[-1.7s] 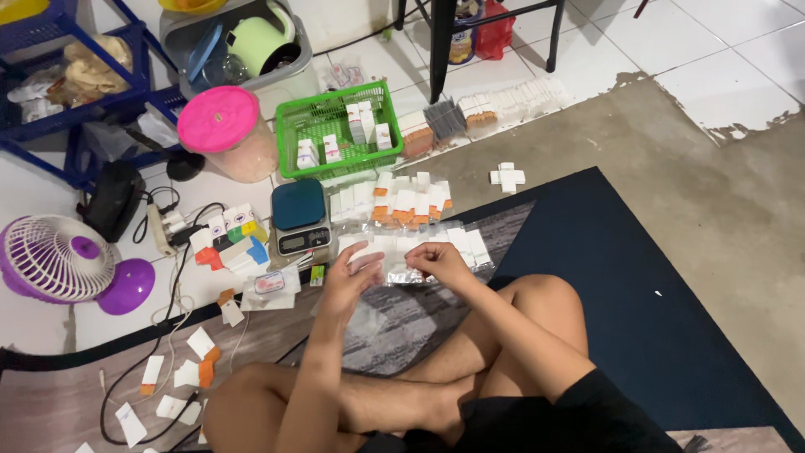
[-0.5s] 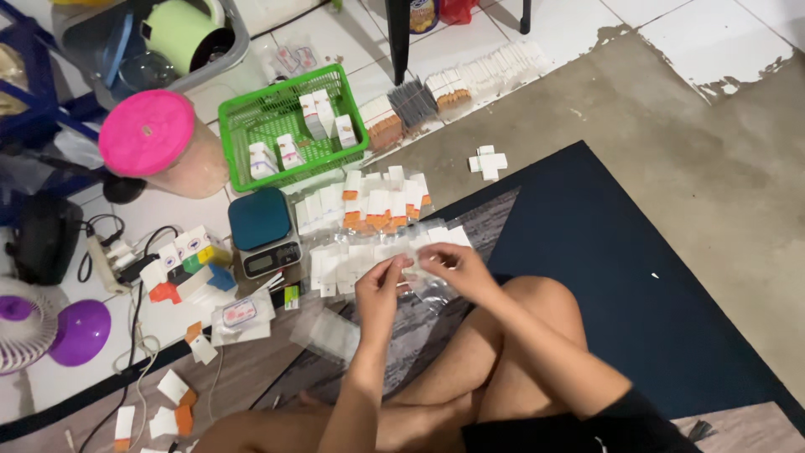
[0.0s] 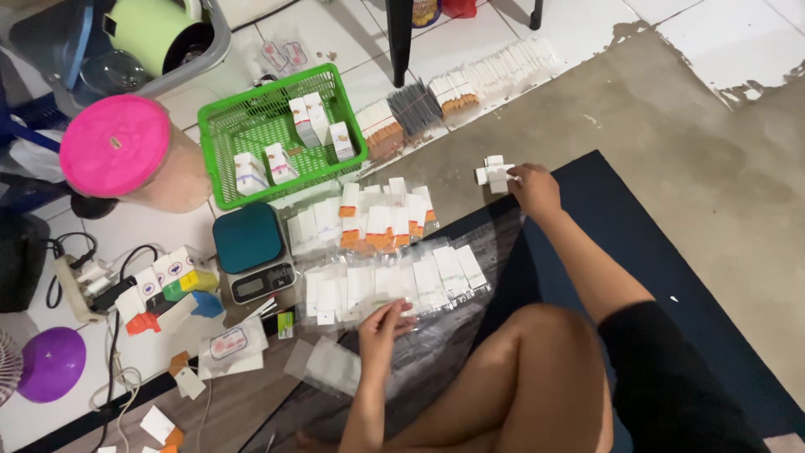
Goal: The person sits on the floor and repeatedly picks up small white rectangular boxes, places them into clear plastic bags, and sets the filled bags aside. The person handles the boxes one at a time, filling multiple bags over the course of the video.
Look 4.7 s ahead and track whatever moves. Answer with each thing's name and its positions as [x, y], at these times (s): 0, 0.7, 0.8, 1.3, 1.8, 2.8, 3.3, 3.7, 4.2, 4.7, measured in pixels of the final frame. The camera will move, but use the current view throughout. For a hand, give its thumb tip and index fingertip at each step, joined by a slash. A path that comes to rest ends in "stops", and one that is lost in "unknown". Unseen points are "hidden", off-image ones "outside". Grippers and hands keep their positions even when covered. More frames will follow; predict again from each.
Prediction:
bunch of flat white boxes: [498, 174] [494, 184] [510, 203] [564, 289] [522, 271] outside outside outside outside outside
clear plastic bag: [409, 330] [408, 315] [409, 315] [424, 376] outside outside outside outside outside outside
left hand: [397, 309]/[400, 303] [403, 304]/[406, 297] [401, 307]/[404, 301] [413, 355]/[416, 348] [424, 439]/[421, 430] outside outside outside outside [306, 442]/[312, 428]
right hand: [513, 180]/[514, 174] [508, 192]/[510, 186] [522, 211]/[522, 203] [579, 303]/[580, 295] [546, 284]/[544, 275] outside outside outside outside outside/[279, 442]

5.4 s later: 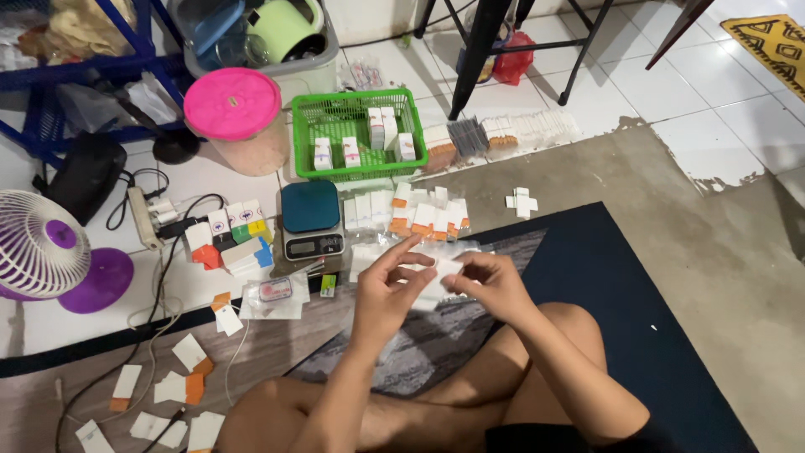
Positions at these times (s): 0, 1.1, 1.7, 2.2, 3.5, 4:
bunch of flat white boxes: [436, 283] [450, 269] stops
clear plastic bag: [435, 284] [449, 274] stops
clear plastic bag: hidden [355, 331] [398, 307] [418, 311] [416, 291] [414, 290]
left hand: [430, 266]/[425, 251] [339, 320]/[324, 317] [379, 302]/[370, 302] [400, 301]/[396, 311] [404, 281]/[398, 284] [406, 279]/[400, 281]
right hand: [444, 286]/[449, 280] [450, 278]/[451, 268] [420, 315]/[419, 286] [434, 305]/[436, 311] [516, 203]/[527, 203] [524, 207]/[529, 206]

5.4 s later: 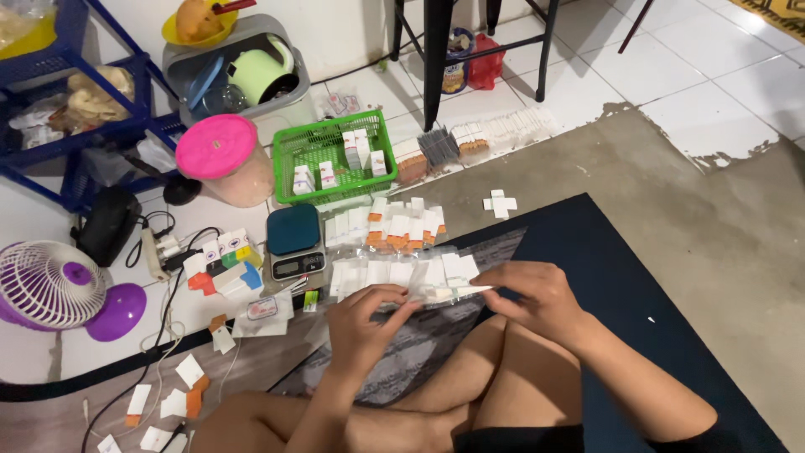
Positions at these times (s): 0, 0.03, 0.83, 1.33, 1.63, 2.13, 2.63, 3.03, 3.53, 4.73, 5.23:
bunch of flat white boxes: [450, 293] [449, 296] [444, 312] [439, 320] [446, 308] [425, 325] [411, 317] [461, 240] [455, 273] stops
clear plastic bag: [425, 289] [424, 290] [430, 315] [430, 322] [441, 312] [424, 325] [410, 316] [460, 241] [456, 278] stops
clear plastic bag: hidden hidden hidden hidden hidden hidden hidden hidden [345, 339] [420, 313] [423, 295]
left hand: [419, 305]/[405, 310] [418, 307]/[404, 311] [420, 329]/[417, 326] [411, 320]/[414, 320] [421, 328]/[421, 319] [414, 314]/[412, 309] [406, 292]/[398, 283] [323, 300]/[318, 303] [327, 326]/[314, 327] [394, 302]/[397, 299] [403, 283]/[405, 287]
right hand: [480, 288]/[476, 288] [479, 291]/[475, 292] [477, 320]/[468, 315] [467, 325]/[462, 320] [458, 312]/[448, 296] [441, 306]/[441, 306] [410, 329]/[412, 320] [460, 250]/[467, 242] [448, 280]/[448, 271] [432, 309]/[430, 309] [477, 264]/[469, 262]

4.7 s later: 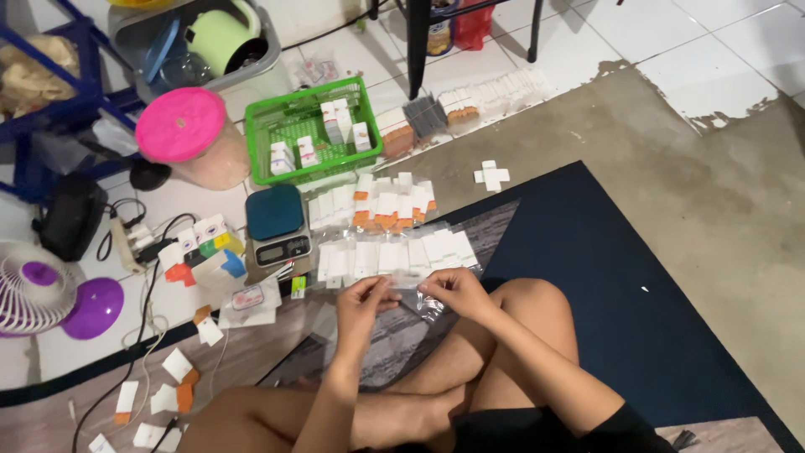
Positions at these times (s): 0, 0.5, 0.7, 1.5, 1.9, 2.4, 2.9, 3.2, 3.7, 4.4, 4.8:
bunch of flat white boxes: [492, 175] [492, 175] [492, 175] [488, 174] [516, 221] [520, 239] [513, 236] [486, 209] [433, 289] [424, 313] [406, 292]
clear plastic bag: [413, 296] [414, 277] [393, 292] [387, 281] [390, 281] [381, 276] [377, 263] [386, 263] [404, 291] [416, 316] [406, 293]
left hand: [385, 286]/[387, 282] [393, 266]/[396, 270] [379, 282]/[377, 284] [381, 279]/[378, 283] [381, 278]/[375, 278] [377, 273]/[373, 273] [383, 272]/[377, 274] [387, 277]/[379, 276] [403, 299]/[386, 304] [404, 325]/[405, 320] [392, 301]/[389, 291]
right hand: [424, 291]/[422, 291] [470, 242]/[461, 240] [501, 191]/[500, 183] [498, 182]/[498, 172] [525, 232]/[526, 225] [530, 249]/[531, 242] [526, 243]/[526, 239] [503, 221]/[505, 215] [456, 280]/[451, 278] [451, 302]/[453, 301] [427, 280]/[421, 254]

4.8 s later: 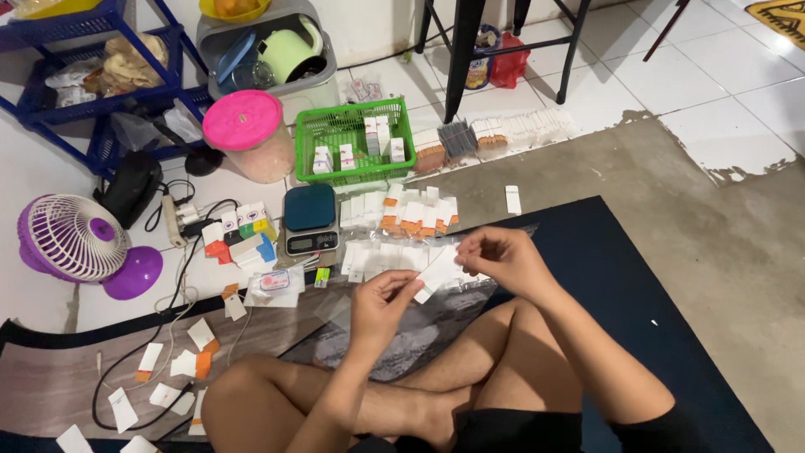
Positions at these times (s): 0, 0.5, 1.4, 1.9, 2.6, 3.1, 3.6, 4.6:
bunch of flat white boxes: [436, 273] [422, 304] [466, 263] [466, 259] stops
clear plastic bag: [435, 276] [422, 304] [466, 268] [466, 264] [462, 258] stops
clear plastic bag: hidden hidden [366, 325] [351, 313] [388, 291] [399, 279] [420, 255] [394, 256]
left hand: [420, 284]/[418, 276] [422, 277]/[423, 273] [357, 310]/[326, 298] [333, 299]/[318, 301] [351, 289]/[353, 288] [379, 269]/[379, 291] [396, 251]/[398, 250] [384, 247]/[388, 251]
right hand: [457, 264]/[454, 241] [445, 274]/[442, 281] [459, 270]/[464, 263] [464, 268]/[464, 262] [435, 279]/[431, 269] [420, 275]/[422, 291] [444, 264]/[442, 263] [509, 202]/[520, 195]

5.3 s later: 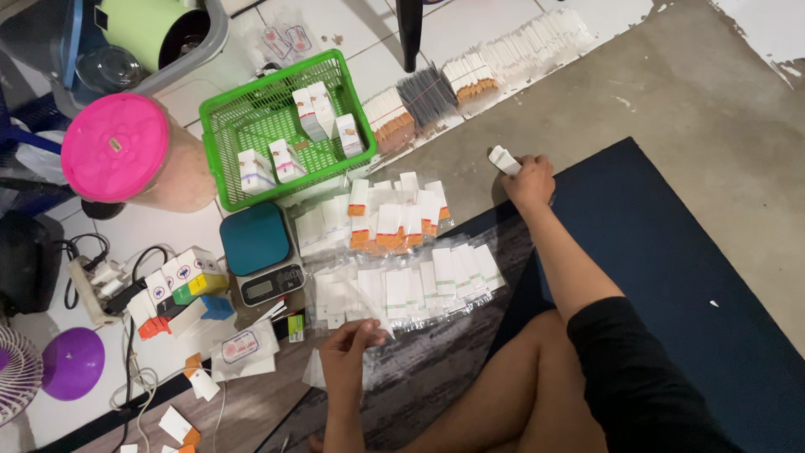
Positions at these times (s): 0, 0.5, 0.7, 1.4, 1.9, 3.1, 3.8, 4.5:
bunch of flat white boxes: [506, 161] [502, 161] [507, 156] [556, 253] [544, 251] outside outside outside
clear plastic bag: [371, 308] [375, 309] [376, 310] [390, 350] [382, 390] outside outside outside
left hand: [368, 326]/[371, 324] [368, 324]/[372, 323] [368, 323]/[372, 322] [379, 352]/[381, 350] [370, 383]/[369, 380] outside outside outside
right hand: [511, 178]/[522, 166] [509, 178]/[521, 153] [517, 167]/[519, 160] [571, 268]/[572, 256] [557, 263]/[556, 255] outside outside outside

